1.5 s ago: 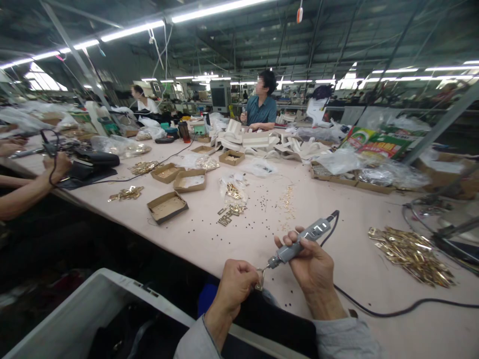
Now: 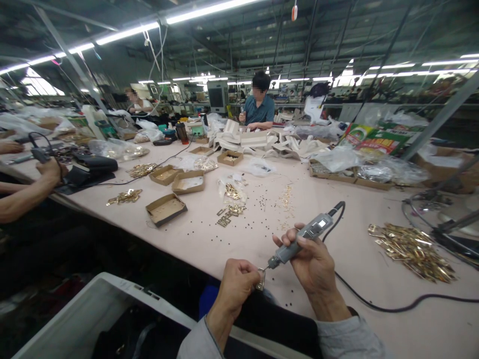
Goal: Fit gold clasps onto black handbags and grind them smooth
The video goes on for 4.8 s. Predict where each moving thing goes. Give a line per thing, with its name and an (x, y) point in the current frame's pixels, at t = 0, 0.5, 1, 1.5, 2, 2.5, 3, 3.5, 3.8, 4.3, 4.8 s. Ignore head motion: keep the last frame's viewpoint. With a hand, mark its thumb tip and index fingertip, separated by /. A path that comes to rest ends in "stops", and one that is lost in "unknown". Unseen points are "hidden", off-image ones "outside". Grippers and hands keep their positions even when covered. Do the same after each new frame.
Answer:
grey corded rotary tool: (302, 238) (299, 234) (299, 236) (302, 237) (301, 235) (301, 235) (291, 236) (298, 230) (333, 214) (334, 207) (327, 215)
black handbag: (275, 325) (277, 325) (277, 325) (277, 326) (277, 325) (275, 326) (276, 327) (276, 332) (273, 327) (265, 297) (265, 293)
left hand: (260, 278)/(261, 281) (263, 276)/(261, 278) (263, 275)/(261, 278) (262, 276)/(262, 278) (263, 275)/(262, 278) (263, 274)/(261, 278) (266, 283)/(263, 279) (267, 286)/(264, 281) (265, 285)/(260, 279) (268, 277)/(258, 277) (267, 276)/(257, 277)
right hand: (301, 239)/(301, 228) (289, 241)/(294, 226) (297, 234)/(299, 225) (297, 238)/(301, 226) (292, 241)/(298, 226) (289, 240)/(297, 227) (275, 248)/(279, 239) (287, 252)/(284, 238) (336, 207)/(339, 206) (332, 204)/(336, 202) (326, 210)/(329, 208)

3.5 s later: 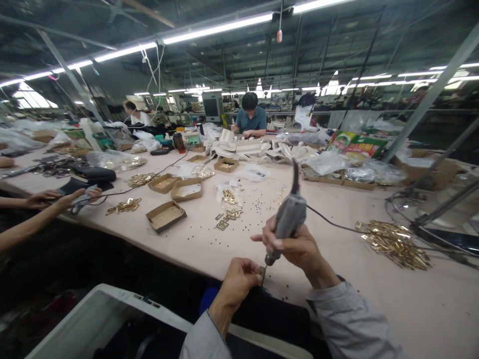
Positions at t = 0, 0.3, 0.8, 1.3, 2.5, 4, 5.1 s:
grey corded rotary tool: (286, 223) (319, 211) (322, 206) (317, 213) (311, 214) (291, 251) (290, 250)
black handbag: (273, 319) (271, 316) (263, 289) (263, 286) (261, 290) (267, 338) (267, 341)
right hand: (277, 242)/(274, 231) (322, 204)/(324, 204) (320, 203)/(324, 201) (316, 210)/(319, 208) (310, 209)/(313, 208) (292, 251)/(292, 243) (286, 251)/(289, 241)

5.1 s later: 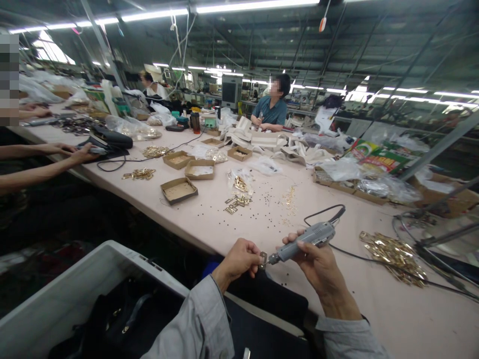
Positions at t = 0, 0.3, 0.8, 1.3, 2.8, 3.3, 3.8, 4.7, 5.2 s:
grey corded rotary tool: (303, 241) (302, 241) (288, 240) (275, 241) hidden (347, 278) (342, 244) stops
right hand: (300, 242)/(302, 234) (293, 244)/(296, 234) (261, 256)/(270, 248) (252, 268)/(263, 256) unknown

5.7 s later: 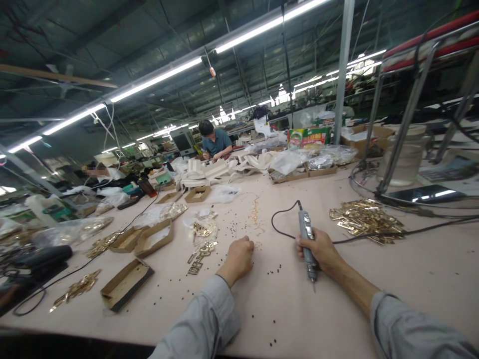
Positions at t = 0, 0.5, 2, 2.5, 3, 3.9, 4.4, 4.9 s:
left hand: (248, 255)/(253, 257) (238, 254)/(243, 255) (130, 271)/(125, 275) (158, 254)/(158, 258) (241, 240)/(246, 238) (247, 239)/(251, 243) (214, 240)/(214, 245) (113, 283)/(111, 293)

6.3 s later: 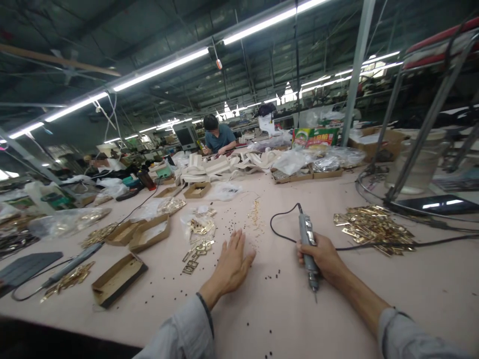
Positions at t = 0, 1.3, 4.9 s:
left hand: (257, 253)/(248, 234) (250, 255)/(254, 246) unknown

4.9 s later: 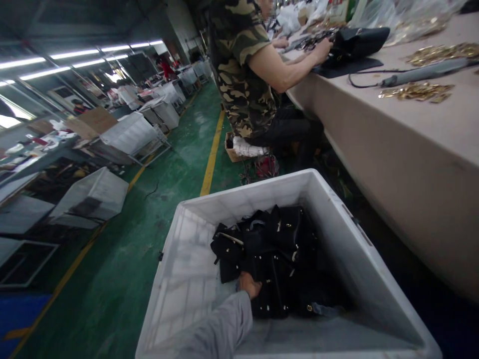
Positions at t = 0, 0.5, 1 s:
large white plastic bin: (273, 274) (263, 260) (254, 238)
left hand: (251, 278)/(239, 265) (179, 239)/(170, 236) (179, 239)/(171, 237)

